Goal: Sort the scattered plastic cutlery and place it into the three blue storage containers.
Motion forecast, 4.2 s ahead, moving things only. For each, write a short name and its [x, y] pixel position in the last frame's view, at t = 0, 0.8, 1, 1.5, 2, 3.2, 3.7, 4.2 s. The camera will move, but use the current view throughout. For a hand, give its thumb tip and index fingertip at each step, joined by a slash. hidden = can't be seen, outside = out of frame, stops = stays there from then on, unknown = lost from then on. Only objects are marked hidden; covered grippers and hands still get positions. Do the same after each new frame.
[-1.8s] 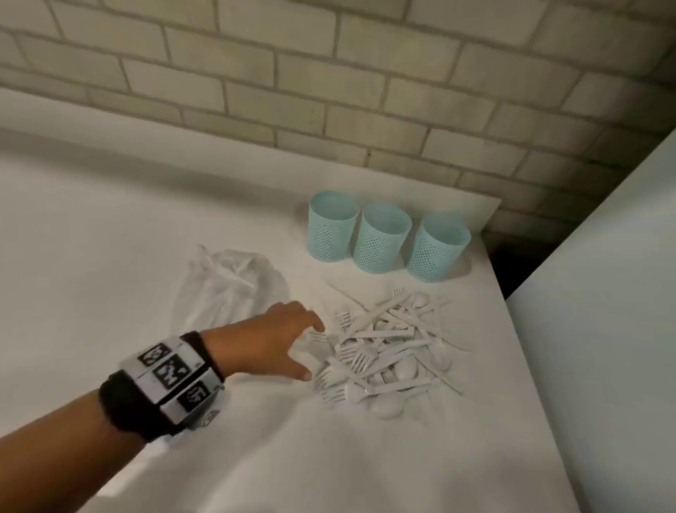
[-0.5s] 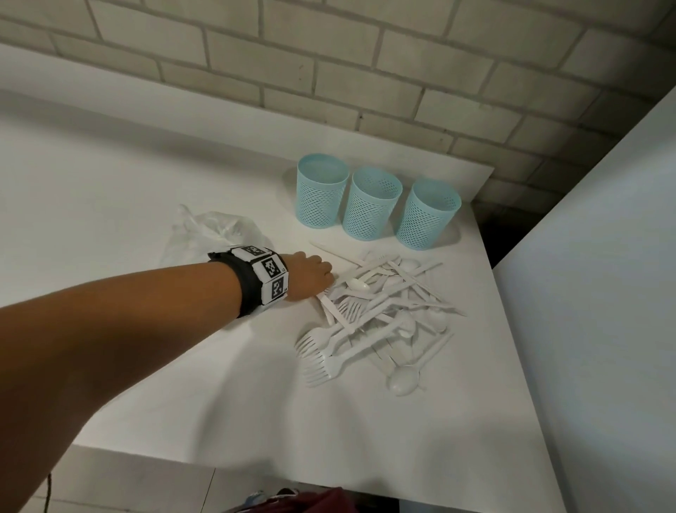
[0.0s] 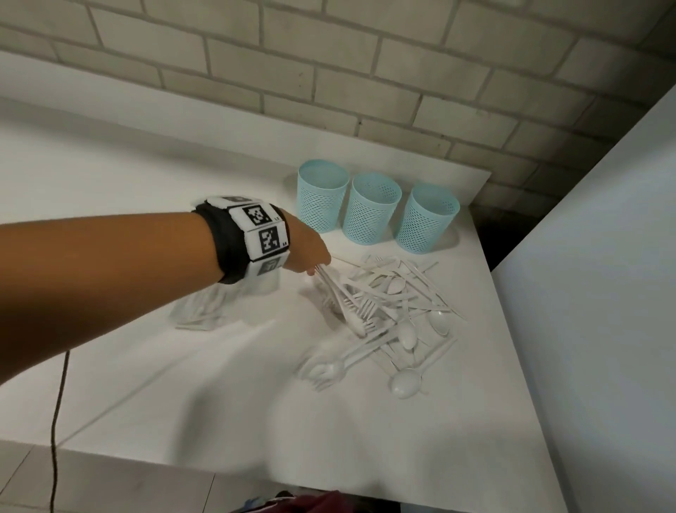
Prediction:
white plastic fork: hidden [361, 261] [360, 251] [369, 242] [364, 233] [374, 184] stops
white plastic knife: hidden [345, 243] [344, 242] [336, 224] [357, 210] [355, 179] [352, 150] [345, 152]
white plastic spoon: hidden [361, 241] [353, 234] [329, 215] [340, 183] [351, 161] [321, 155] [307, 162]
white plastic spoon: hidden [321, 255] [320, 259] [315, 250] [331, 220] [326, 201] [301, 194] [289, 195]

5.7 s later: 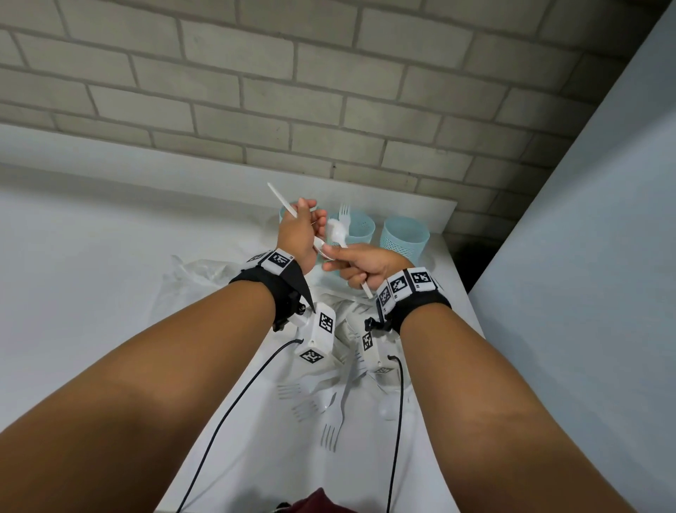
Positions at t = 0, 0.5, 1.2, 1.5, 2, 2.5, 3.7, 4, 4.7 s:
white plastic spoon: [346, 252] [393, 213] [373, 230] [353, 231] [365, 234] [413, 210] [397, 220] stops
white plastic spoon: [299, 219] [347, 234] [331, 229] [340, 234] [358, 246] [416, 214] [425, 232] stops
left hand: [300, 199]/[314, 204] [326, 228]/[333, 231] [334, 228]/[344, 228] [344, 236]/[356, 241] [357, 240]/[368, 243] [356, 257]/[368, 259] [360, 312]/[340, 294] [354, 312]/[336, 308] [344, 276]/[334, 284]
right hand: [323, 247]/[328, 257] [373, 229]/[373, 229] [367, 226]/[363, 233] [349, 229]/[345, 242] [360, 219]/[351, 222] [423, 196]/[421, 193] [387, 270]/[383, 274] [399, 311]/[400, 288] [383, 270]/[386, 276]

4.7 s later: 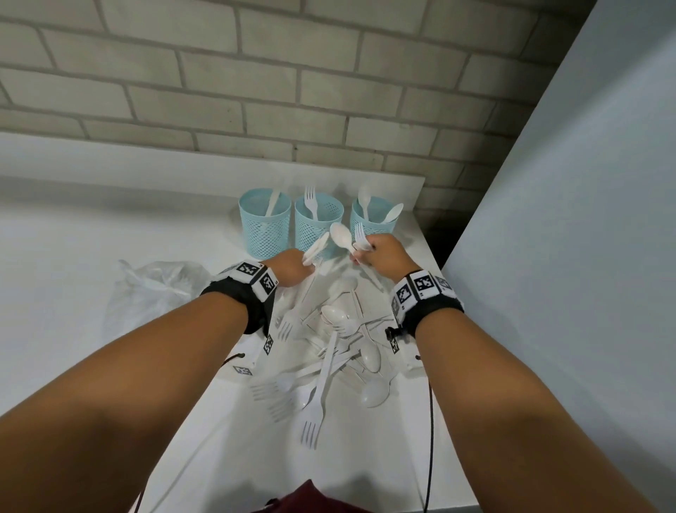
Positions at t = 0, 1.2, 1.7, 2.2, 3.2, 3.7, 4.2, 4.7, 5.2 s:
bunch of white plastic spoons: [351, 250] [327, 220] [314, 208] [317, 209] [375, 173] [381, 192] [383, 202] [385, 213] [385, 213]
white plastic fork: hidden [317, 275] [304, 268] [303, 270] [299, 258] [329, 251] [325, 246] [314, 244] [313, 246]
white plastic fork: [298, 298] [296, 276] [293, 277] [291, 275] [289, 267] [316, 262] [309, 262] [295, 261] [285, 254]
bunch of white plastic knives: [312, 255] [297, 239] [301, 241] [306, 246] [299, 240] [314, 232] [298, 233] [282, 236] [268, 230]
left hand: [314, 265]/[305, 274] [311, 230]/[318, 226] [316, 235]/[321, 232] [318, 236]/[325, 236] [313, 233]/[319, 239] [327, 219]/[336, 222] [309, 213]/[320, 209] [288, 212]/[297, 204] [274, 210]/[281, 200]
right hand: [354, 255]/[358, 261] [320, 223]/[315, 220] [307, 203]/[302, 203] [301, 197]/[306, 207] [413, 141]/[409, 148] [399, 165]/[395, 172] [354, 160]/[348, 170] [302, 248]/[306, 272] [319, 234]/[307, 270]

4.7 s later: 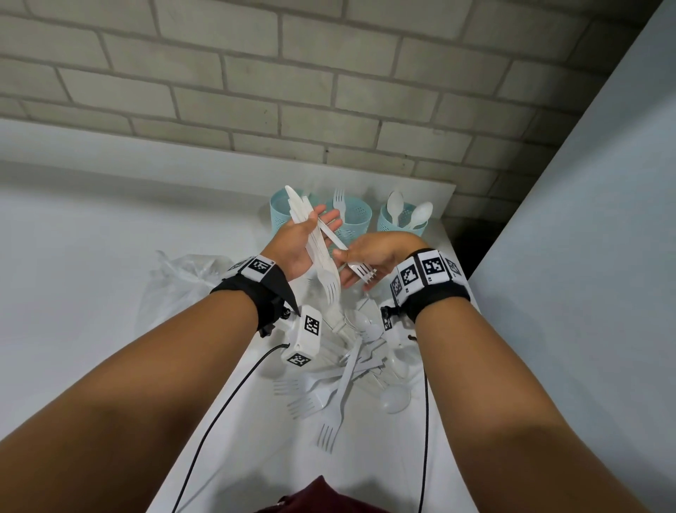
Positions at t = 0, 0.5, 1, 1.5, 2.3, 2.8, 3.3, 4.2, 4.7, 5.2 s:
white plastic fork: [342, 246] [341, 248] [327, 251] [324, 244] [338, 229] [381, 165] [360, 194] [355, 204] stops
white plastic fork: [322, 261] [313, 254] [308, 249] [303, 243] [328, 235] [360, 187] [365, 202] [359, 206] stops
bunch of white plastic knives: [311, 236] [297, 229] [278, 222] [274, 222] [299, 233] [307, 237] [303, 241] [319, 249] [315, 237] [317, 237]
left hand: [318, 213]/[327, 206] [305, 210]/[312, 200] [279, 202]/[281, 201] [275, 205]/[279, 203] [288, 204]/[299, 209] [303, 205]/[313, 213] [301, 209]/[310, 215] [320, 224]/[333, 217] [316, 216]/[325, 203] [319, 217]/[326, 209]
right hand: [330, 249]/[332, 274] [347, 236]/[332, 271] [335, 255]/[337, 266] [328, 250]/[338, 257] [350, 238]/[347, 237] [396, 174]/[388, 168] [379, 194]/[371, 194] [348, 176]/[352, 168] [316, 227]/[320, 248] [315, 236]/[313, 250]

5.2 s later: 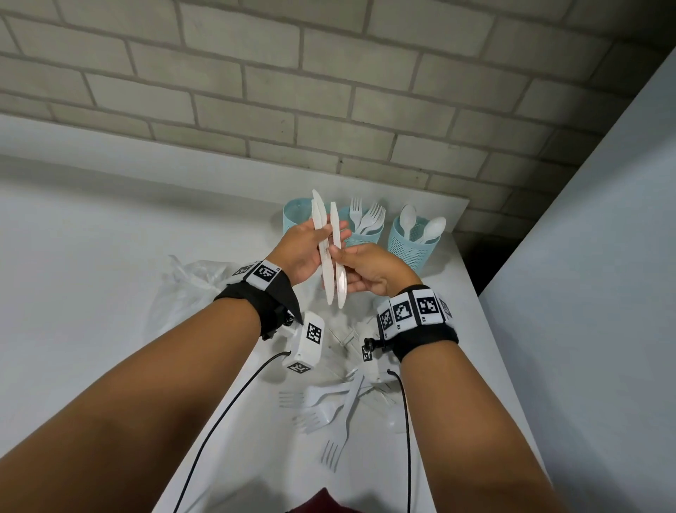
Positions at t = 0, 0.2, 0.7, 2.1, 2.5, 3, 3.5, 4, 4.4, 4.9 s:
bunch of white plastic knives: [328, 249] [330, 249] [328, 239] [387, 233] [355, 262] [377, 217] [360, 181] [313, 208] [326, 208] [326, 208]
left hand: [331, 228]/[339, 220] [328, 226]/[334, 216] [326, 227]/[324, 217] [330, 219]/[347, 223] [306, 209]/[314, 202] [332, 260]/[332, 260] [311, 273]/[309, 272] [313, 307]/[308, 303] [322, 316]/[312, 311] [370, 371]/[340, 317]
right hand: [327, 248]/[324, 261] [330, 250]/[329, 268] [382, 233]/[382, 226] [395, 212]/[385, 218] [330, 261]/[328, 267] [373, 202]/[364, 208] [345, 154]/[341, 180] [298, 165]/[304, 176] [325, 156]/[323, 160] [352, 295]/[346, 282]

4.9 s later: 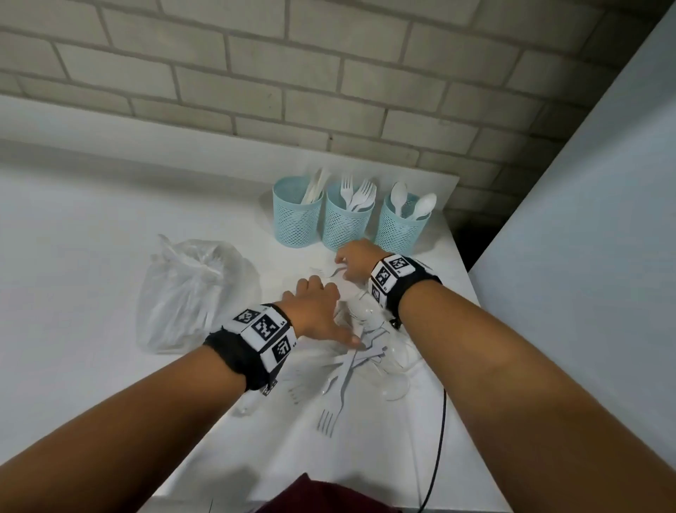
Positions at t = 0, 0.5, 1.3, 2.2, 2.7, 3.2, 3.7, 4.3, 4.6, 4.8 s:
long white plastic fork: [341, 383] [330, 352] hidden hidden hidden hidden hidden hidden hidden hidden
bunch of white plastic forks: hidden hidden [384, 312] [380, 246] [366, 248] [351, 246] [348, 247] [370, 235] [371, 251] [362, 261]
bunch of mixed white cutlery: hidden [349, 335] [342, 300] [305, 242] [322, 267] [331, 271] [330, 268] [322, 261] [322, 256] [321, 255]
left hand: [363, 344]/[333, 294] [353, 364]/[341, 311] [342, 309]/[331, 298] [325, 218]/[327, 235] [319, 231]/[335, 246] [341, 239]/[356, 243] [348, 240]/[345, 246] [329, 238]/[334, 240] [331, 235]/[337, 237] [333, 234]/[337, 240]
right hand: [344, 273]/[338, 260] [368, 254]/[369, 258] [372, 304]/[384, 299] [365, 247]/[362, 252] [358, 238]/[351, 247] [340, 241]/[334, 243] [348, 232]/[338, 245] [367, 227]/[363, 234] [340, 238]/[346, 243] [331, 255]/[345, 257]

